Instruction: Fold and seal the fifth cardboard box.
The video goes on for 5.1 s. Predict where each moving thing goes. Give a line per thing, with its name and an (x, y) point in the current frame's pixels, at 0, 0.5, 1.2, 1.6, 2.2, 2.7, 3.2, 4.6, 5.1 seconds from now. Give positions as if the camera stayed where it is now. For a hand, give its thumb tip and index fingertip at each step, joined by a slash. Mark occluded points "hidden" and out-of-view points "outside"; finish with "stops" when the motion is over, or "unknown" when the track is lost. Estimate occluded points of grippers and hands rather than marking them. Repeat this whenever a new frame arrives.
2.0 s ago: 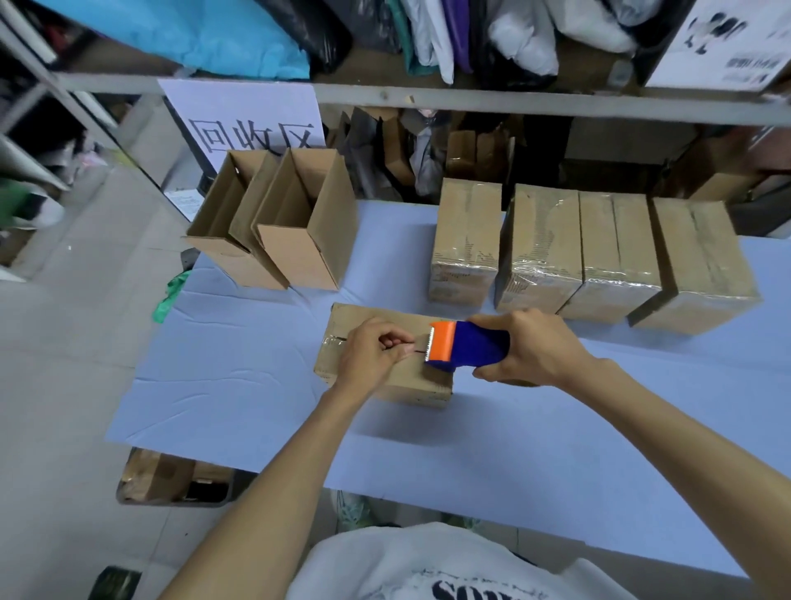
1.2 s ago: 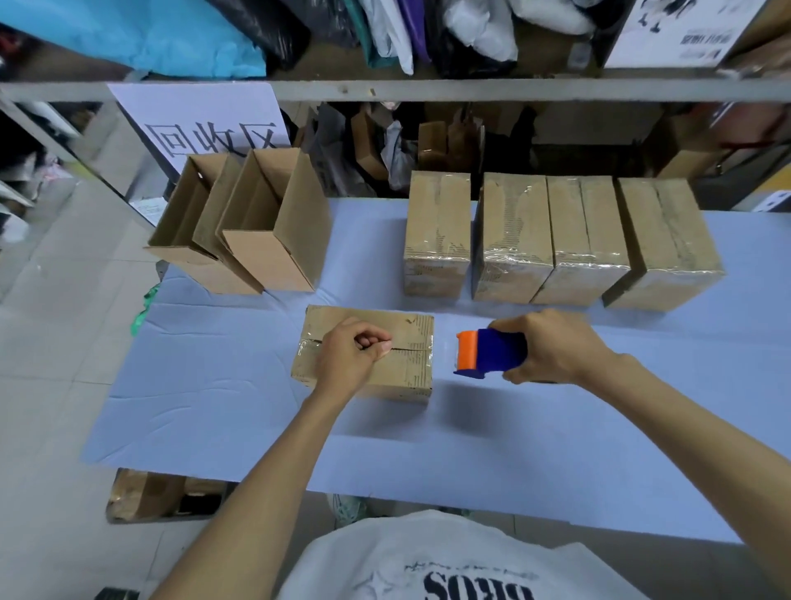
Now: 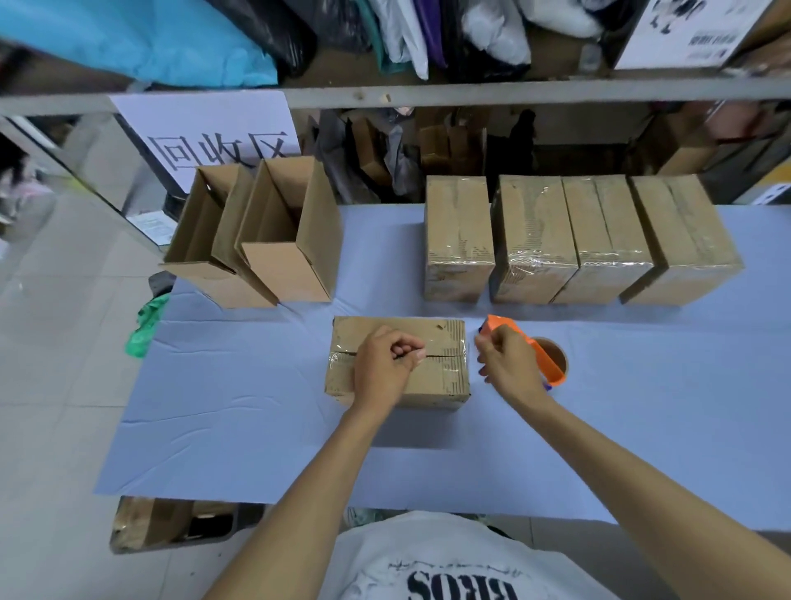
small closed cardboard box: (398, 360) (398, 360) (399, 363) (401, 364) (400, 365) (401, 389) (400, 390) (381, 399) (381, 399)
orange and blue tape dispenser: (525, 351) (525, 351) (525, 351) (525, 351) (525, 351) (525, 351) (525, 351) (516, 335) (518, 321)
left hand: (422, 355)/(425, 346) (421, 353)/(425, 348) (422, 352)/(423, 350) (354, 338)/(327, 331) (341, 346)/(332, 339) (396, 330)/(382, 300) (442, 366)/(372, 296) (448, 357)/(455, 297) (451, 320)/(469, 300)
right hand: (479, 335)/(484, 351) (442, 347)/(472, 366) (445, 347)/(473, 352) (446, 350)/(477, 371) (446, 345)/(474, 358) (450, 346)/(469, 362) (438, 378)/(443, 326) (529, 359)/(531, 345) (517, 343)/(530, 328)

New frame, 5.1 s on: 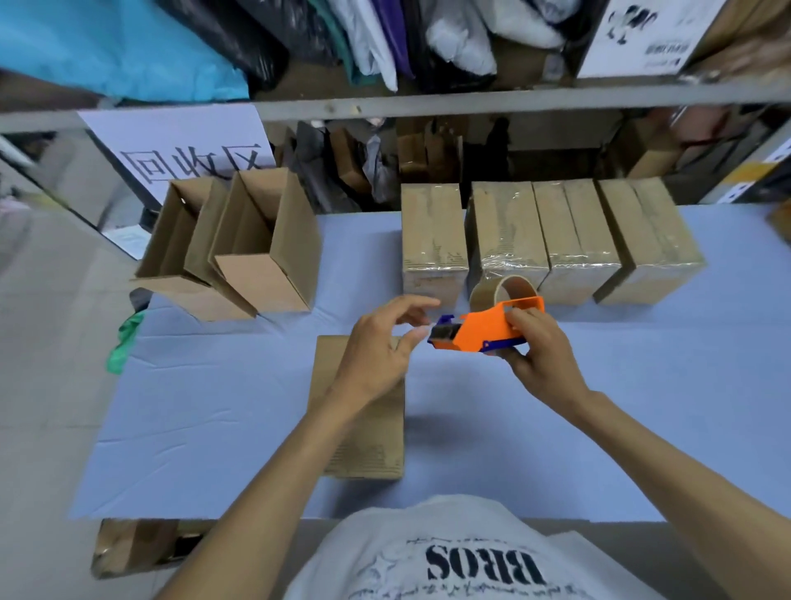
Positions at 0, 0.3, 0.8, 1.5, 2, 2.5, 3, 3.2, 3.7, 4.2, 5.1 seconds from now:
small closed cardboard box: (358, 408) (358, 408) (358, 408) (358, 408) (358, 408) (358, 408) (358, 408) (358, 405) (364, 401) (364, 405) (403, 397)
orange and blue tape dispenser: (489, 324) (482, 320) (470, 327) (455, 318) (449, 314) (471, 315) (487, 318) (489, 319) (487, 319) (488, 326) (479, 319)
left hand: (423, 326)/(439, 306) (428, 328)/(444, 319) (410, 314)/(433, 309) (414, 312)/(418, 316) (381, 316)/(399, 324) (337, 331)/(350, 334) (383, 327)/(376, 331) (394, 338)/(385, 332) (391, 335)/(387, 326) (391, 338)/(381, 318) (413, 341)/(395, 332)
right hand: (490, 346)/(502, 331) (484, 345)/(500, 328) (480, 352)/(486, 315) (452, 356)/(467, 301) (439, 344)/(451, 291) (467, 337)/(474, 298) (484, 339)/(487, 309) (486, 338)/(491, 310) (484, 339)/(490, 312) (479, 347)/(490, 318) (465, 340)/(471, 300)

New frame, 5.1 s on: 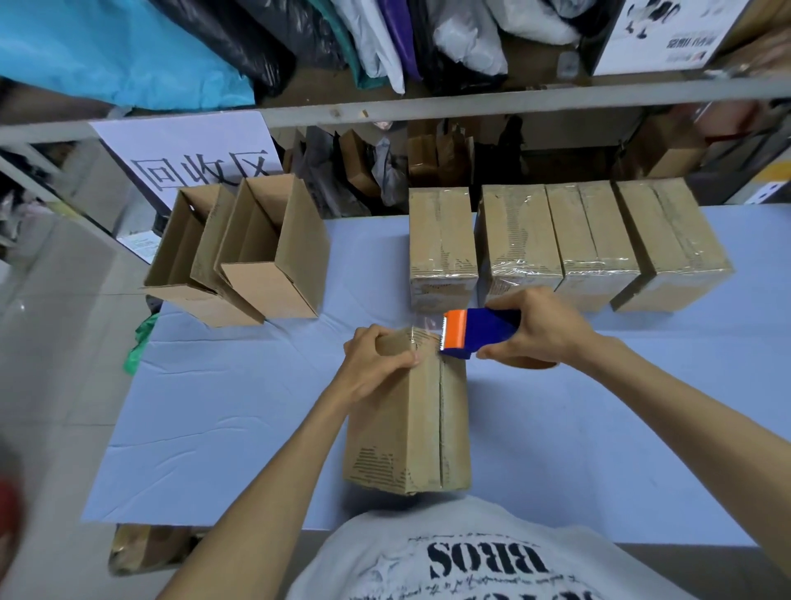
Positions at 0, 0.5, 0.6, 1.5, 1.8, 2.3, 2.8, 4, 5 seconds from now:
small closed cardboard box: (407, 413) (369, 410) (360, 411) (354, 404) (356, 401) (357, 400) (355, 402) (420, 370) (416, 378)
orange and blue tape dispenser: (487, 333) (421, 332) (416, 331) (458, 342) (471, 330) (505, 351) (500, 378) stops
left hand: (419, 354)/(401, 342) (422, 363)/(343, 311) (421, 378)/(345, 318) (407, 373)/(367, 334) (406, 371)/(363, 330) (407, 368)/(351, 323) (410, 368)/(346, 326) (386, 324)/(377, 318) (388, 326)/(382, 332)
right hand: (473, 353)/(480, 311) (407, 341)/(424, 310) (404, 341)/(422, 312) (456, 362)/(463, 325) (454, 349)/(457, 322) (512, 381)/(503, 342) (410, 327)/(421, 355) (460, 311)/(480, 314) (443, 328)/(469, 308)

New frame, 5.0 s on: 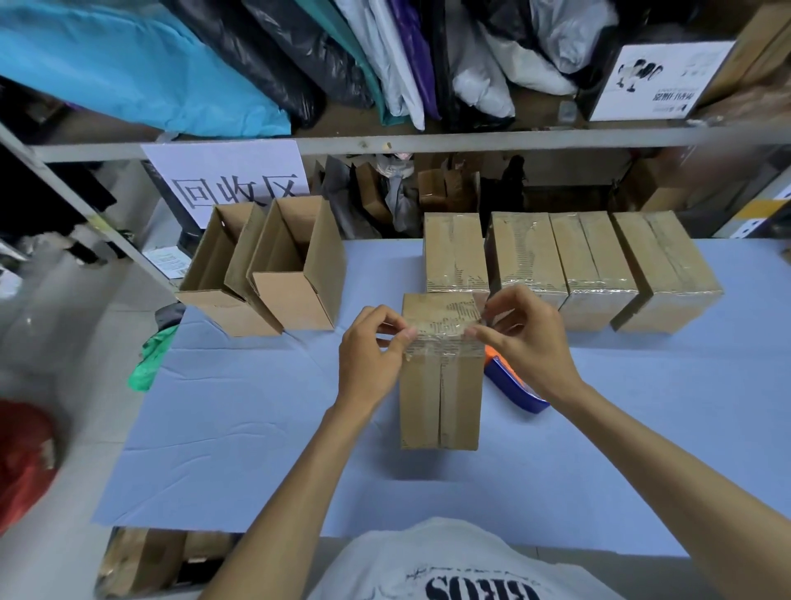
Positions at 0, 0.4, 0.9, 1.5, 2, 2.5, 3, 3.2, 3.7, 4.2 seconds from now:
small closed cardboard box: (441, 371) (443, 372) (440, 369) (441, 366) (442, 363) (442, 363) (437, 366) (433, 372) (431, 360) (423, 360)
left hand: (412, 328)/(408, 332) (415, 326)/(409, 333) (409, 316)/(396, 304) (418, 316)/(400, 300) (416, 307)/(405, 296) (422, 307)/(418, 297) (425, 324)/(419, 303) (425, 327)/(417, 302) (390, 334)/(394, 329) (417, 386)/(367, 305)
right hand: (464, 330)/(487, 312) (466, 327)/(472, 330) (462, 317)/(471, 306) (439, 323)/(455, 306) (466, 302)/(460, 308) (469, 301)/(460, 314) (453, 323)/(460, 321) (448, 324)/(454, 308) (468, 307)/(480, 294) (473, 338)/(477, 356)

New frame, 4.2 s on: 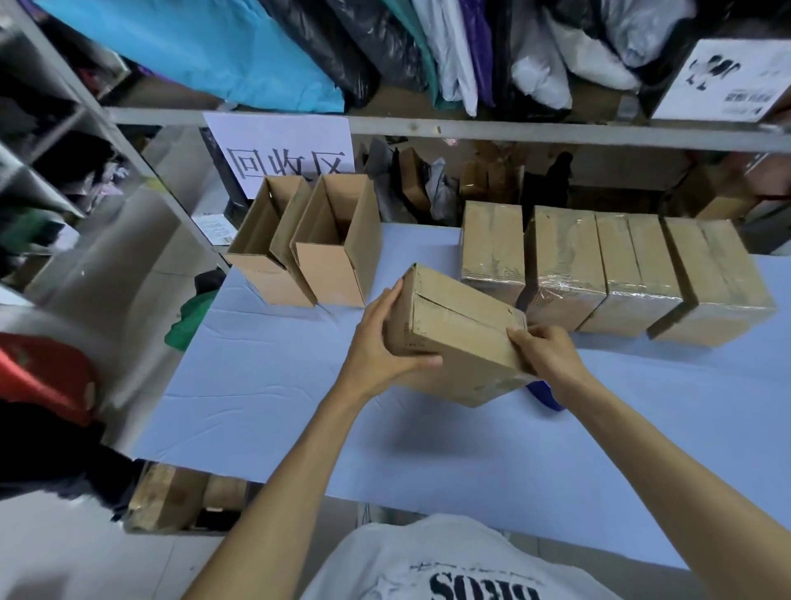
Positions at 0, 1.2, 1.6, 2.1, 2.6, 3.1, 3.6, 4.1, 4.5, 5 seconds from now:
small closed cardboard box: (457, 336) (429, 367) (430, 365) (411, 378) stops
orange and blue tape dispenser: (544, 390) (544, 390) (544, 390) (538, 352) (534, 348) (536, 308) (516, 311) (513, 297) (512, 290) (540, 304)
left hand: (447, 363)/(405, 281) (433, 344)/(408, 317) (475, 362)/(428, 319) (454, 384)/(412, 335) (456, 370)/(420, 324) (471, 314)/(482, 299) (471, 306)/(482, 303) (455, 296)/(459, 294) (450, 309)/(453, 315) (398, 319)/(403, 323)
right hand: (504, 326)/(506, 345) (460, 374)/(478, 369) (479, 382)/(480, 374) (529, 372)/(554, 371) (534, 374)/(544, 354) (532, 341)/(548, 326) (523, 339)/(532, 304) (499, 330)/(511, 285) (498, 327)/(509, 284) (527, 336)/(532, 296)

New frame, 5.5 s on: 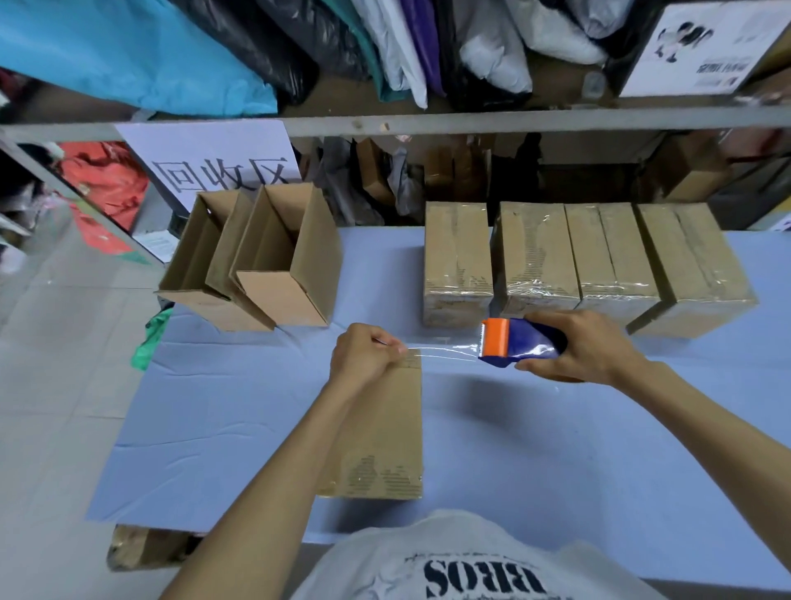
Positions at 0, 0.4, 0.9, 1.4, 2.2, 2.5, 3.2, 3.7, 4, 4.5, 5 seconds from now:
small closed cardboard box: (373, 424) (376, 425) (375, 423) (376, 423) (376, 424) (404, 420) (379, 417) (351, 406) stops
orange and blue tape dispenser: (524, 343) (525, 338) (520, 338) (517, 335) (520, 345) (517, 341) (467, 345) (448, 349) (479, 362) (490, 364) (503, 378)
left hand: (405, 349)/(400, 349) (409, 343)/(402, 343) (410, 344)/(402, 344) (403, 342)/(399, 337) (428, 378)/(372, 338) (431, 367)/(394, 332) (374, 355)/(361, 323) (409, 378)/(383, 330) (407, 374)/(383, 326) (409, 384)/(375, 328) (412, 371)/(359, 332)
right hand: (520, 363)/(521, 317) (522, 356)/(523, 313) (517, 357)/(521, 317) (515, 353)/(517, 311) (506, 362)/(518, 318) (504, 361)/(513, 308) (448, 357)/(461, 315) (428, 354)/(449, 333) (461, 374)/(481, 343) (484, 386)/(485, 348) (463, 369)/(474, 363)

